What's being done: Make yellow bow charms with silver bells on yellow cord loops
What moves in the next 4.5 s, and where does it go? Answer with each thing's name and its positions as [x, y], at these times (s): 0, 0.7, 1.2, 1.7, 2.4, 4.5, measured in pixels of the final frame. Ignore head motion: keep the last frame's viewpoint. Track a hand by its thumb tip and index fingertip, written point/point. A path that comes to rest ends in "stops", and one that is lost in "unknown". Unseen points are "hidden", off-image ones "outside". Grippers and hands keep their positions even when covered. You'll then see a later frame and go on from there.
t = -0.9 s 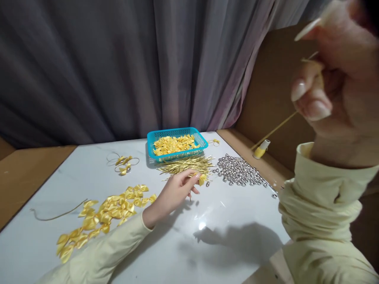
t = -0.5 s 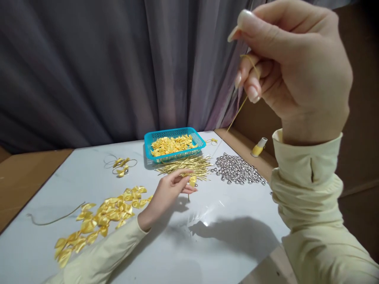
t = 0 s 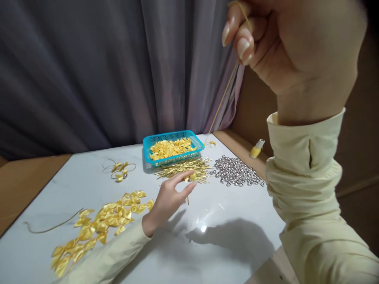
yellow satin bow: [190, 177] [191, 189] [192, 189] [193, 190] [199, 199] [203, 209]
long yellow cord: [219, 109] [224, 108] [226, 109] [224, 109] [209, 111] [222, 110]
left hand: [195, 182]/[194, 172] [197, 194]/[197, 185] [195, 191]/[197, 185] [196, 191]/[199, 184] [200, 202]/[206, 196] [208, 213]/[210, 205]

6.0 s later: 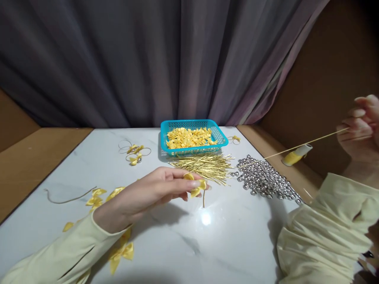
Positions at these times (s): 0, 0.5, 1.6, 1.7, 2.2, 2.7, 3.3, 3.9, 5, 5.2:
yellow satin bow: [195, 185] [200, 195] [199, 198] [199, 199] [200, 201] [202, 204] [201, 206] [201, 206] [200, 203] [200, 202]
small silver bell: hidden [196, 196] [194, 202] [194, 203] [195, 205] [196, 209] [196, 211] [197, 211] [194, 208] [194, 207]
long yellow cord: [278, 154] [275, 172] [219, 200] [219, 201] [218, 199] [219, 200] [220, 201] [220, 202] [217, 204] [217, 204]
left hand: [201, 183]/[207, 183] [200, 184]/[212, 187] [201, 186]/[201, 200] [202, 185]/[202, 199] [203, 187]/[202, 204] [206, 190]/[208, 206] [204, 192]/[207, 206] [205, 190]/[206, 206] [204, 186]/[204, 204] [202, 185]/[206, 204]

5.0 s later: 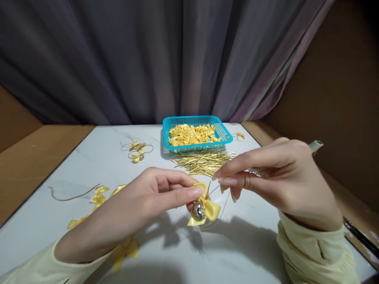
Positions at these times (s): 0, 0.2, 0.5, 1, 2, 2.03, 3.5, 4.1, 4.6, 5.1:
yellow satin bow: [204, 206] [204, 205] [204, 205] [205, 215] [205, 224] [205, 224] [198, 215] [198, 218] [197, 216] [200, 215]
small silver bell: [198, 211] [198, 211] [198, 210] [199, 220] [198, 228] [197, 228] [192, 223] [190, 227] [190, 226] [193, 223]
long yellow cord: [224, 208] [224, 208] [224, 210] [224, 208] [224, 210] [224, 210] [214, 209] [218, 215] [221, 220] [227, 219]
thin sewing needle: [214, 190] [214, 189] [213, 189] [212, 198] [214, 203] [214, 203] [208, 203] [210, 206] [209, 205] [213, 197]
left hand: [209, 187]/[209, 207] [207, 186]/[211, 207] [208, 188]/[211, 207] [209, 195]/[210, 215] [210, 203]/[211, 221] [210, 203]/[211, 221] [203, 197]/[199, 220] [205, 198]/[203, 224] [204, 199]/[204, 222] [209, 196]/[205, 213]
right hand: [222, 180]/[220, 189] [226, 177]/[219, 186] [236, 177]/[221, 189] [238, 184]/[217, 200] [235, 186]/[223, 210] [236, 187]/[223, 210] [240, 192]/[213, 180] [238, 192]/[226, 208] [236, 192]/[234, 215] [224, 191]/[234, 192]

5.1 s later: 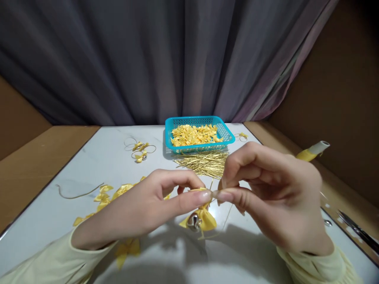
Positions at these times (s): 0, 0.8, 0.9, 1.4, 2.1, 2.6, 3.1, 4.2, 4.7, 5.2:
yellow satin bow: [200, 215] [200, 208] [201, 209] [204, 208] [211, 171] [192, 115] hidden [216, 162] [178, 132] hidden
small silver bell: [193, 222] [213, 197] [213, 199] [217, 208] [225, 227] hidden hidden hidden hidden hidden
long yellow cord: [227, 219] hidden hidden hidden [220, 199] hidden hidden hidden [174, 164] hidden
left hand: [209, 195]/[205, 213] [210, 190]/[202, 215] [211, 190]/[204, 215] [210, 188]/[211, 208] [204, 170]/[219, 176] unknown
right hand: [224, 191]/[233, 192] [220, 184]/[236, 175] [221, 183]/[237, 174] [228, 183]/[250, 177] [237, 171]/[238, 122] unknown

